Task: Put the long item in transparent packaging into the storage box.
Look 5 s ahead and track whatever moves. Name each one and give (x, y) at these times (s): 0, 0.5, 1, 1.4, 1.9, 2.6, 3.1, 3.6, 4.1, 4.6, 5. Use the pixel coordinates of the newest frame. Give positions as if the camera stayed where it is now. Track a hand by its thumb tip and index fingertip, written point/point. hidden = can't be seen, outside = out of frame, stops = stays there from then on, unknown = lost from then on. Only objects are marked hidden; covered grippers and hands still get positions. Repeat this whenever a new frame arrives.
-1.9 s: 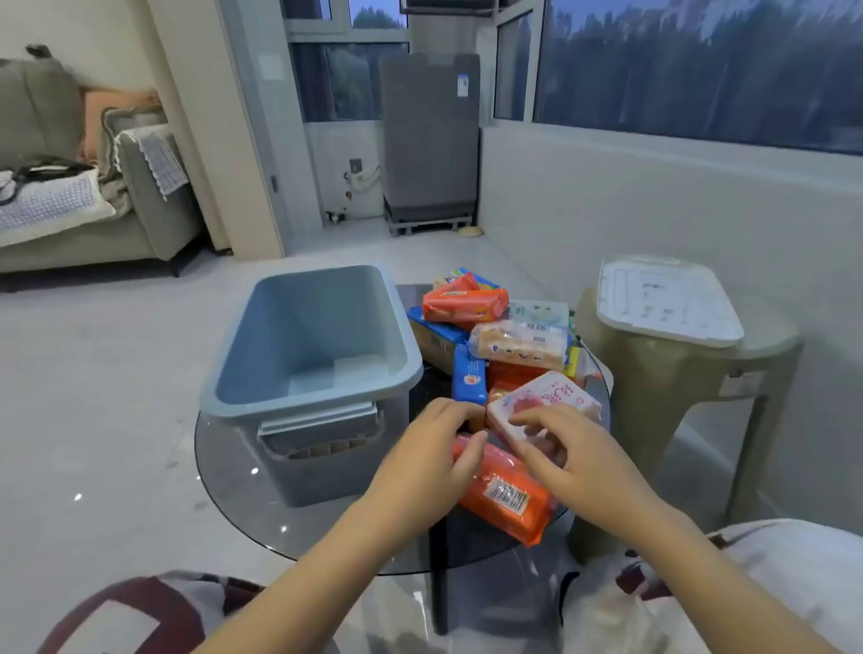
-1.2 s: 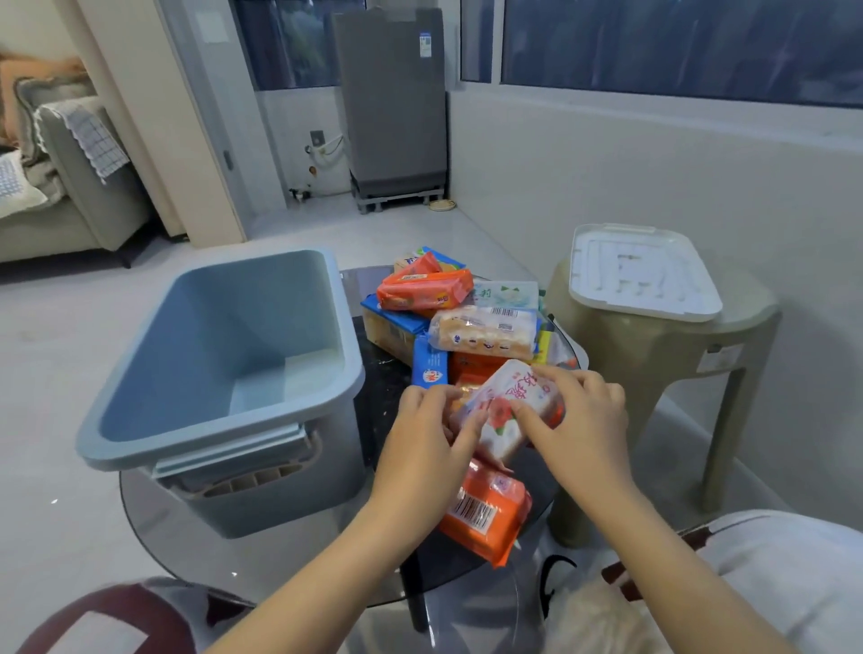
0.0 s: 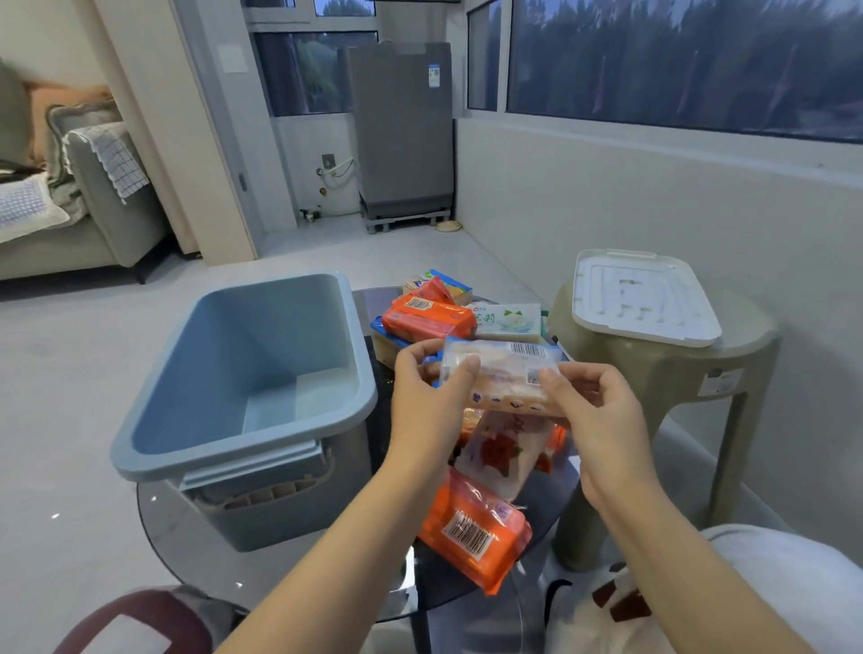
clear-wrapped soap bar with blue edges: (502, 376) (521, 378) (527, 377) (526, 380) (539, 306) (334, 292) (259, 310) (317, 336) (336, 364) (333, 354) (333, 349)
yellow soap bar in blue and clear wrapper: hidden (436, 381) (433, 382) (451, 355) (444, 318) (339, 343) (279, 355) (323, 390) (337, 416) (335, 403) (335, 399)
left hand: (472, 352)/(453, 339) (446, 375)/(433, 357) (445, 395)/(451, 364) (455, 375)/(432, 319) (409, 288)/(404, 269) (285, 230)/(336, 286) (261, 300)/(284, 327) (323, 337)/(340, 350) (336, 368)/(347, 378) (333, 346)/(341, 369) (339, 319)/(336, 350)
right hand: (545, 368)/(559, 364) (538, 356)/(560, 330) (548, 360)/(572, 345) (546, 366)/(569, 355) (575, 302)/(575, 286) (355, 261)/(358, 245) (264, 266)/(270, 246) (348, 316)/(344, 297) (350, 314)/(351, 295) (356, 303)/(357, 286) (358, 299)/(358, 284)

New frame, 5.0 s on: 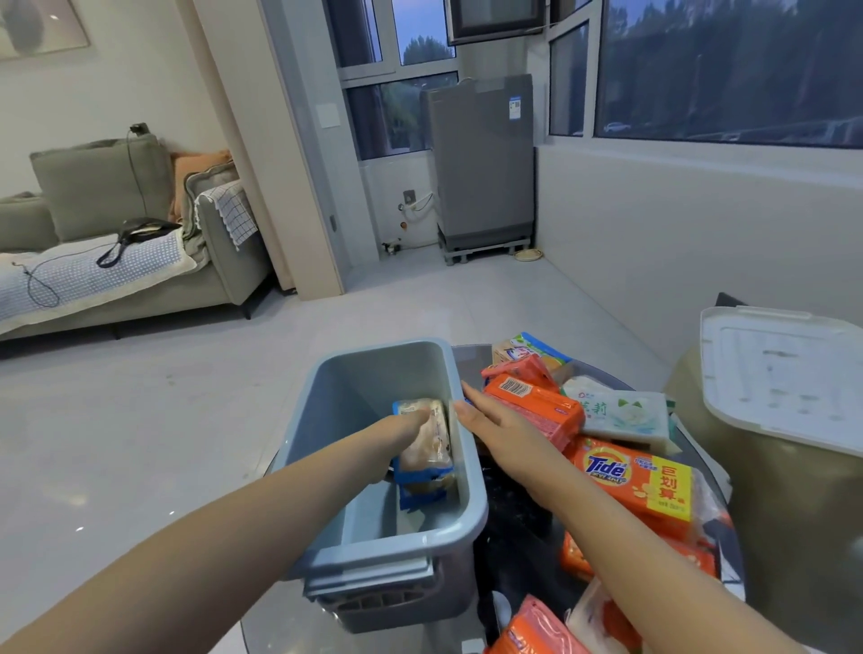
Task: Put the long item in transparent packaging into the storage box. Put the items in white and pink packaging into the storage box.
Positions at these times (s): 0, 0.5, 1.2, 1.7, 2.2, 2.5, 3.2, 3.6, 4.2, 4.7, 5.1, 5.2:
clear-wrapped soap bar with colourful label: (530, 351) (530, 351) (541, 354) (540, 347) (524, 281) (460, 293) (375, 413) (365, 439) (423, 495) stops
left hand: (430, 404)/(424, 431) (452, 354)/(439, 346) (529, 330)/(515, 344) (539, 344)/(525, 350) (517, 272)/(519, 267) (452, 272)/(464, 251) (366, 370)/(380, 389) (371, 404)/(386, 421) (417, 499)/(437, 503) (433, 495)/(441, 506) (416, 404)/(426, 418) (430, 383)/(439, 385)
right hand: (454, 401)/(452, 374) (493, 397)/(479, 382) (555, 339)/(558, 350) (541, 347)/(547, 356) (538, 275)/(538, 268) (473, 287)/(471, 283) (366, 383)/(390, 408) (401, 381)/(404, 403) (430, 445)/(436, 381) (433, 443)/(438, 379) (462, 428)/(454, 387) (483, 420)/(471, 386)

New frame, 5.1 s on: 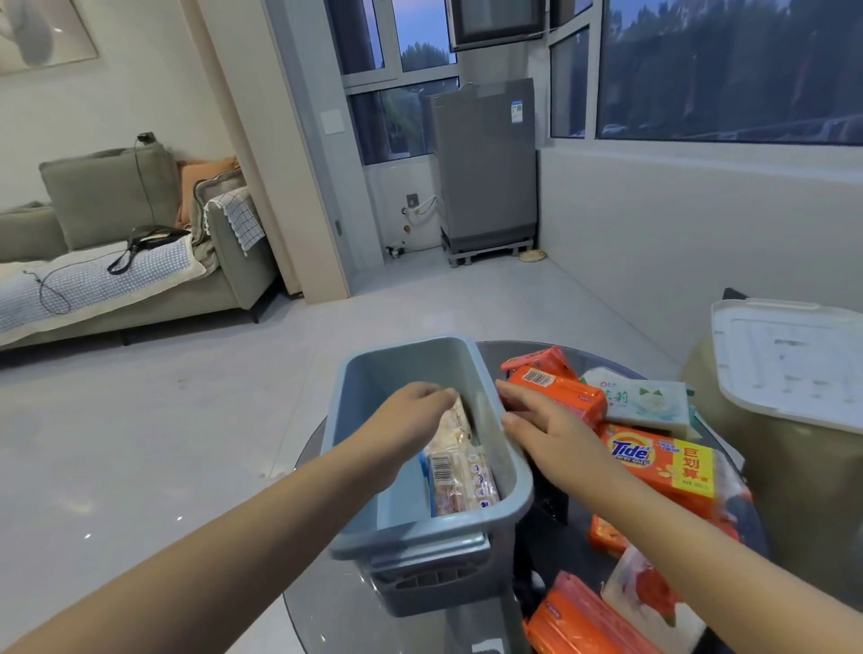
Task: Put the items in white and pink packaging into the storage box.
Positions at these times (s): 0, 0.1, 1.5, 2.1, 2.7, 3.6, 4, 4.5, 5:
long pale soap in transparent wrapper: hidden hidden (654, 380) (644, 370) (644, 373) (621, 325) (575, 331) (414, 378) (398, 420)
white and green jasmine soap pack: (642, 403) (642, 403) (647, 406) (658, 405) (659, 416) (642, 419) stops
left hand: (451, 392)/(459, 405) (465, 371)/(472, 374) (620, 372)/(596, 388) (625, 377)/(599, 379) (630, 361)/(594, 353) (602, 303)/(546, 295) (553, 304)/(501, 294) (379, 343)/(385, 332) (375, 354)/(380, 342)
right hand: (497, 413)/(486, 376) (517, 405)/(503, 374) (646, 404)/(666, 412) (669, 406)/(681, 390) (673, 416)/(685, 403) (657, 398)/(663, 389) (650, 326)/(612, 327) (464, 338)/(457, 302) (392, 387)/(406, 383)

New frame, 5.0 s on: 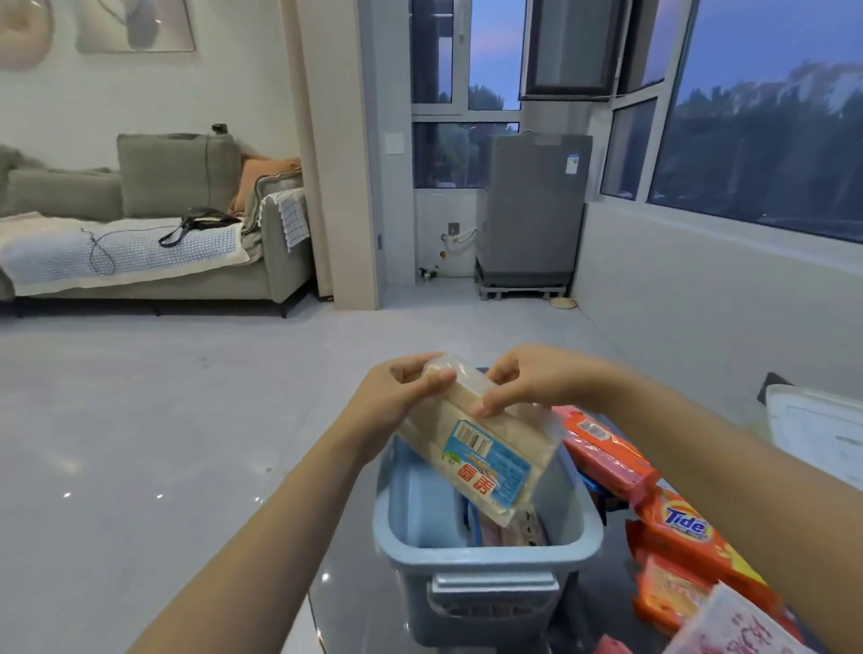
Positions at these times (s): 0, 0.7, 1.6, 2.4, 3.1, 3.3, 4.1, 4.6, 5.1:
white soap pack with red rose: (735, 630) (735, 630) (735, 630) (735, 630) outside outside (739, 585) (655, 463) (458, 465)
long pale soap in transparent wrapper: (477, 442) (444, 455) (434, 465) stops
white and green jasmine soap pack: (696, 487) (696, 487) (696, 487) (696, 487) (683, 488) (683, 488) (719, 439) (705, 429) (575, 433)
left hand: (460, 373)/(457, 362) (401, 411)/(393, 384) (416, 400)/(421, 380) (702, 467)/(713, 442) (767, 627)/(748, 600) (761, 630)/(739, 602) (754, 539)/(732, 488) (609, 387)/(605, 391) (475, 395)/(464, 407)
right hand: (469, 408)/(477, 407) (418, 433)/(450, 429) (446, 407)/(450, 394) (719, 465)/(703, 456) (684, 497)/(707, 491) (683, 497)/(710, 490) (727, 437)/(746, 426) (717, 434)/(708, 436) (599, 430)/(580, 421)

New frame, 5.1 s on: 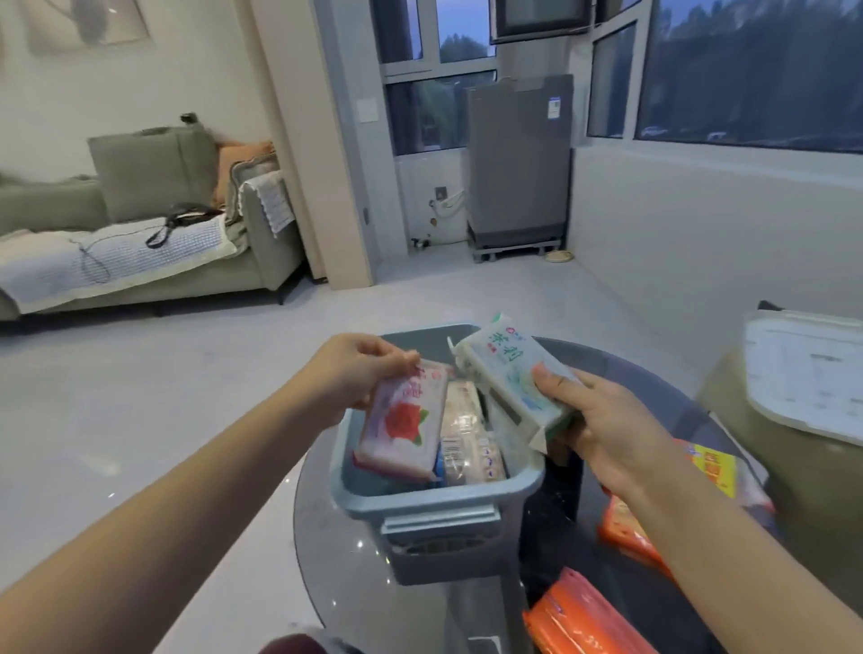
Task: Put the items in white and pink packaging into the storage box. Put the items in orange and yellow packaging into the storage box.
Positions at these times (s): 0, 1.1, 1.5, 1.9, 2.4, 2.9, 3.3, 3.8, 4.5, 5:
white soap pack with red rose: (403, 421) (411, 484) (411, 481) (411, 481) hidden hidden hidden hidden hidden hidden
white and green jasmine soap pack: (515, 378) (485, 372) (488, 373) (470, 375) (412, 463) (409, 475) (416, 480) stops
orange soap pack with barcode: (573, 392) (573, 392) (573, 392) (573, 392) (573, 392) (573, 392) (573, 392) (573, 392) (570, 385) (557, 354)
left hand: (422, 353)/(411, 366) (401, 453)/(397, 455) (435, 457)/(410, 432) (417, 346)/(453, 354) (414, 435)/(428, 426) (405, 467)/(395, 447) (421, 476)/(408, 446) (468, 390)/(462, 387) (545, 354)/(550, 355) (533, 307)/(531, 327)
right hand: (536, 372)/(523, 367) (503, 378)/(493, 363) (505, 375)/(495, 362) (485, 369)/(478, 362) (452, 399)/(444, 367) (477, 395)/(461, 373) (484, 416)/(461, 388) (520, 407)/(503, 385) (565, 408)/(575, 373) (563, 381)/(578, 317)

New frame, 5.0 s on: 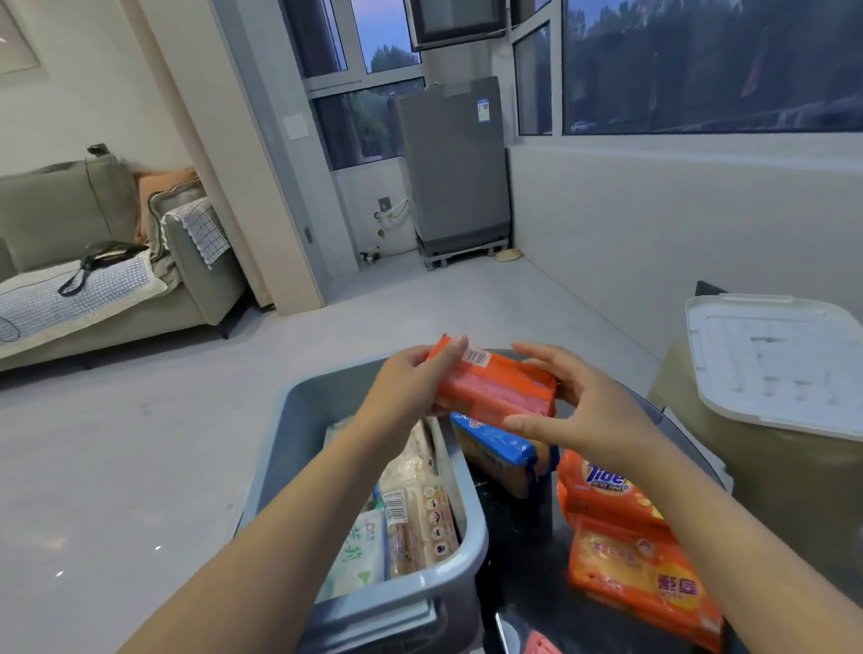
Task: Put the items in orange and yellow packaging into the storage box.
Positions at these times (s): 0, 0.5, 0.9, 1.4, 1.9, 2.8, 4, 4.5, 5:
orange soap pack with barcode: (494, 386) (415, 372) (427, 379) (413, 377) (371, 407) (403, 441) (409, 476) stops
orange soap pack with barcode: (484, 382) (492, 382) (504, 381) (510, 375) (482, 335) (451, 361) (402, 431) stops
left hand: (461, 334)/(464, 354) (371, 333)/(379, 347) (387, 339)/(390, 354) (377, 337)/(377, 353) (365, 345)/(363, 378) (398, 405)/(386, 415) (400, 396)/(376, 414) (396, 377)/(364, 398) (382, 350)/(372, 367)
right hand: (500, 421)/(510, 342) (501, 396)/(511, 386) (507, 390)/(518, 402) (538, 361)/(537, 378) (524, 333)/(524, 345) (497, 357)/(491, 374) (484, 410)/(477, 400) (476, 456)/(494, 396) (488, 442)/(500, 394)

